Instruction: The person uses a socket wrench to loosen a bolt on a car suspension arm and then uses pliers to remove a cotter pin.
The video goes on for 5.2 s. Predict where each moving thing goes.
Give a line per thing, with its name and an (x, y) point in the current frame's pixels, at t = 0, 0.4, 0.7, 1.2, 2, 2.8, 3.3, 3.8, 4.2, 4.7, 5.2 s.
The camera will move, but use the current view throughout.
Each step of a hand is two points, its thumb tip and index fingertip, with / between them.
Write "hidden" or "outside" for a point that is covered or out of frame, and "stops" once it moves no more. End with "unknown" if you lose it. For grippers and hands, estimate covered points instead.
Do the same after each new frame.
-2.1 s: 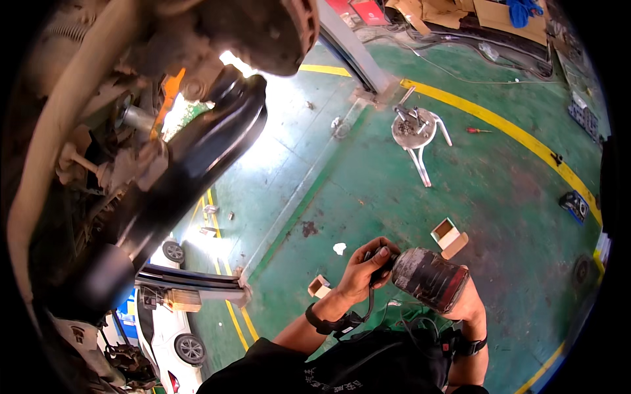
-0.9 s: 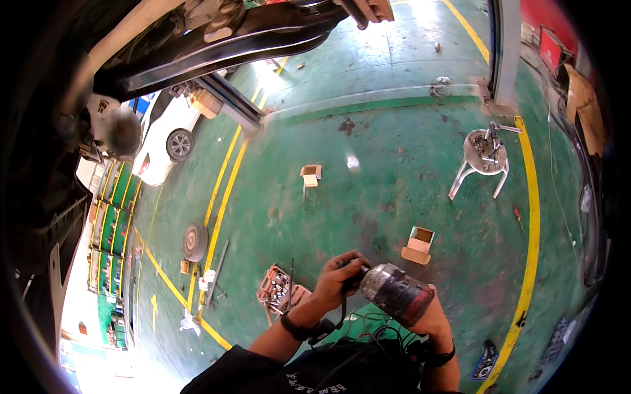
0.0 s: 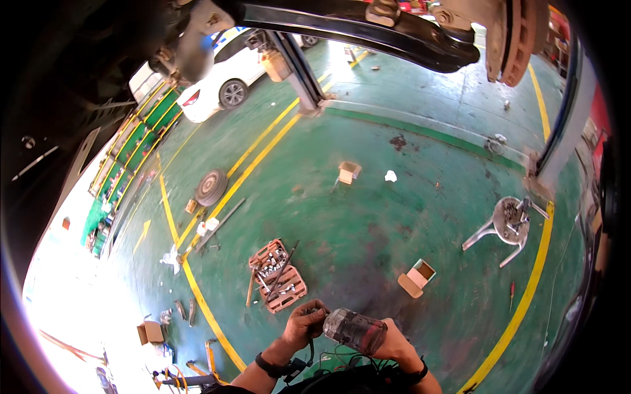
red and black cordless impact wrench: (355, 331) (345, 334) (320, 340) (316, 340) (248, 336) (274, 271) (293, 282) (297, 290) stops
black impact socket: (317, 321) (306, 328) (282, 335) (283, 336) (225, 336) (219, 354) hidden hidden hidden hidden hidden
metal combination spanner: (312, 349) (306, 358) (283, 362) (280, 357) (219, 348) (226, 350) (247, 309) (269, 304) (262, 299) (260, 288) (269, 278)
left hand: (322, 309)/(326, 312) (307, 312)/(313, 314) (285, 325)/(291, 324) (283, 324)/(291, 327) (222, 330)/(231, 333) (214, 351)/(218, 350) (248, 308)/(251, 309) (271, 309)/(273, 308) (267, 303)/(268, 302) (264, 294)/(267, 292) (266, 296)/(270, 296)
right hand: (358, 347)/(355, 334) (345, 351)/(342, 336) (325, 355)/(322, 341) (316, 354)/(313, 342) (250, 345)/(250, 341) (270, 275)/(271, 270) (292, 281)/(293, 276) (295, 286)/(294, 284) (287, 286)/(286, 284) (269, 294)/(275, 295) (280, 279)/(284, 279)

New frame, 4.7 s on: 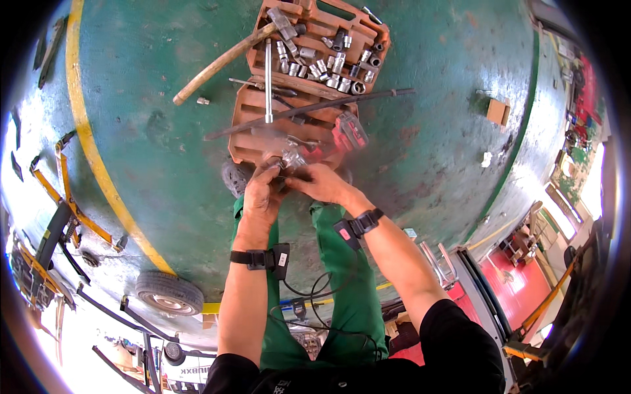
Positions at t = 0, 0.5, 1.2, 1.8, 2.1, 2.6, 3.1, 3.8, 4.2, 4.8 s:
ratchet wrench with dark grip: (280, 135) (280, 135) (280, 135) (280, 135) (280, 135) (280, 135) (280, 135) (280, 135) (342, 166) (401, 389)
black impact socket: hidden hidden (347, 205) (365, 236) (357, 236) (299, 217) (294, 209) (280, 209) (282, 208) (350, 361)
metal combination spanner: (291, 171) (319, 134) (334, 184) (359, 210) (354, 218) (319, 139) (305, 129) (316, 126) (316, 126) hidden
left hand: (275, 168)/(280, 158) (269, 162)/(274, 164) (297, 164)/(296, 152) (294, 157)/(295, 150) (304, 165)/(307, 160) (291, 206)/(300, 211) (284, 197)/(296, 202) (271, 200)/(282, 201) (275, 198)/(281, 200) (373, 347)/(376, 340)
right hand: (291, 183)/(295, 181) (328, 138)/(328, 139) (344, 184)/(336, 175) (363, 217)/(358, 205) (357, 221)/(353, 208) (334, 147)/(331, 139) (320, 128)/(317, 120) (282, 143)/(286, 131) (344, 169)/(350, 156) (412, 393)/outside

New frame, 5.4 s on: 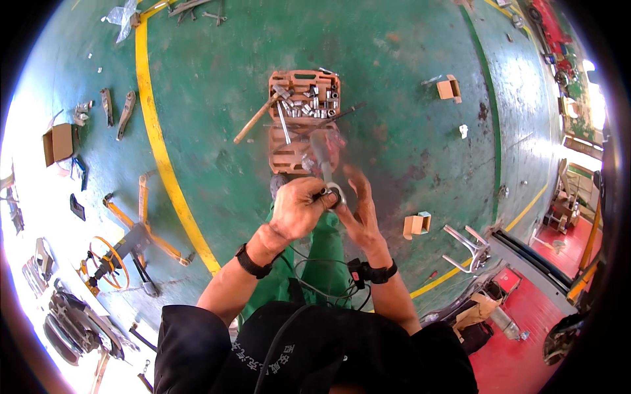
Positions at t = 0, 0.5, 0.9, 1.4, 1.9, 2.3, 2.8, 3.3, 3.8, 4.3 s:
ratchet wrench with dark grip: (324, 167) (338, 208) (353, 211) (392, 242) (410, 294) (430, 334) (431, 356) (452, 363) (484, 351) (497, 342)
black impact socket: (318, 197) (314, 202) (333, 207) (363, 239) (400, 277) (427, 326) (435, 346) (460, 353) hidden hidden
left hand: (333, 197)/(327, 194) (321, 179)/(321, 191) (341, 177)/(343, 193) (323, 166)/(321, 177) (409, 267)/(401, 274) (437, 319)/(426, 318) (442, 342)/(441, 339) (469, 353)/(465, 345) (501, 342)/(486, 339) (533, 330)/(519, 330)
right hand: (338, 202)/(345, 176) (345, 211)/(337, 213) (356, 213)/(353, 215) (396, 243)/(386, 242) (418, 299)/(409, 280) (432, 337)/(432, 312) (435, 362)/(430, 340) (455, 371)/(457, 349) (482, 357)/(493, 343) (476, 343)/(480, 334)

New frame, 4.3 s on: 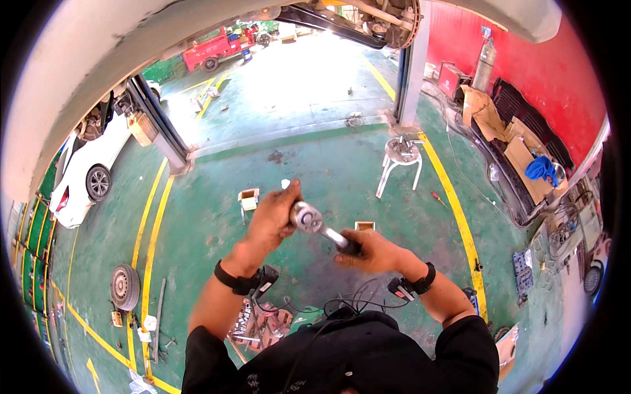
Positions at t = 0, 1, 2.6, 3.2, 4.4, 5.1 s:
ratchet wrench with dark grip: (329, 233) (392, 94) (417, 70) (419, 70) (421, 67) (410, 65)
left hand: (295, 179)/(300, 207) (327, 159)/(326, 146) (382, 89)/(393, 95) (422, 80)/(425, 87) (422, 74)/(426, 82) (413, 75)/(423, 83)
right hand: (338, 263)/(344, 248) (378, 118)/(380, 124) (414, 81)/(420, 83) (414, 82)/(421, 81) (412, 77)/(422, 76) (408, 79)/(417, 79)

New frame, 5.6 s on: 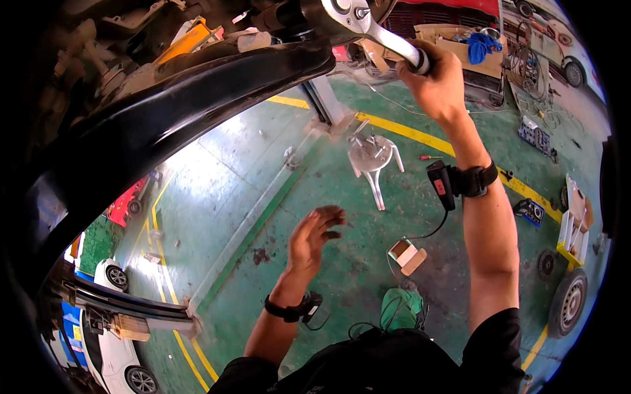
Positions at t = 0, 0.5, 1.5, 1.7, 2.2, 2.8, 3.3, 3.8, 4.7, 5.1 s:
ratchet wrench with dark grip: (386, 39) (384, 34) (445, 117) (442, 139) (183, 165) (249, 99) (258, 84) (303, 145) (334, 226) (229, 215)
left hand: (312, 212)/(337, 210) (331, 206)/(347, 198) (322, 253)/(337, 235) (323, 285)/(338, 267) (293, 310)/(307, 288) (284, 311)/(302, 277) (207, 255)/(292, 231) (277, 183)/(360, 181) (252, 186)/(352, 187) (190, 292)/(283, 231)
right hand: (397, 67)/(398, 56) (394, 59)/(400, 50) (411, 151)/(422, 170) (391, 188)/(395, 176) (258, 239)/(278, 223) (280, 205)/(306, 161) (289, 208)/(321, 172) (291, 249)/(332, 189) (274, 268)/(309, 207) (262, 273)/(287, 201)

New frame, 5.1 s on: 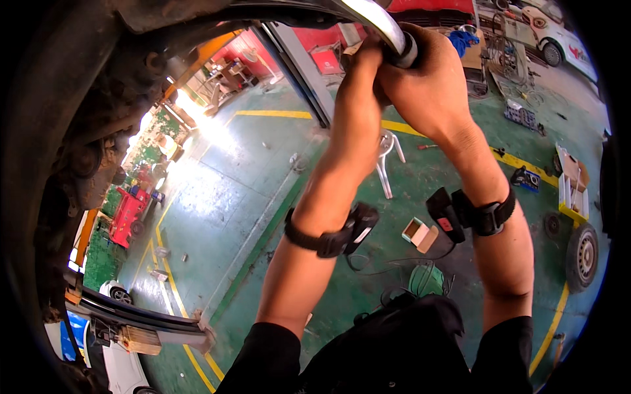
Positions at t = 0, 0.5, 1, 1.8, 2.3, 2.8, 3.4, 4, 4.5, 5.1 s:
ratchet wrench with dark grip: (377, 20) (392, 1) (342, 91) (247, 285) outside outside outside stops
black impact socket: hidden hidden hidden (166, 286) outside outside hidden hidden hidden hidden
left hand: (359, 43)/(386, 38) (169, 37)/(258, 1) outside (141, 313)/(185, 273) unknown
right hand: (381, 52)/(381, 39) (388, 11)/outside outside (290, 259)/(290, 250) outside/(262, 389) outside outside outside outside outside

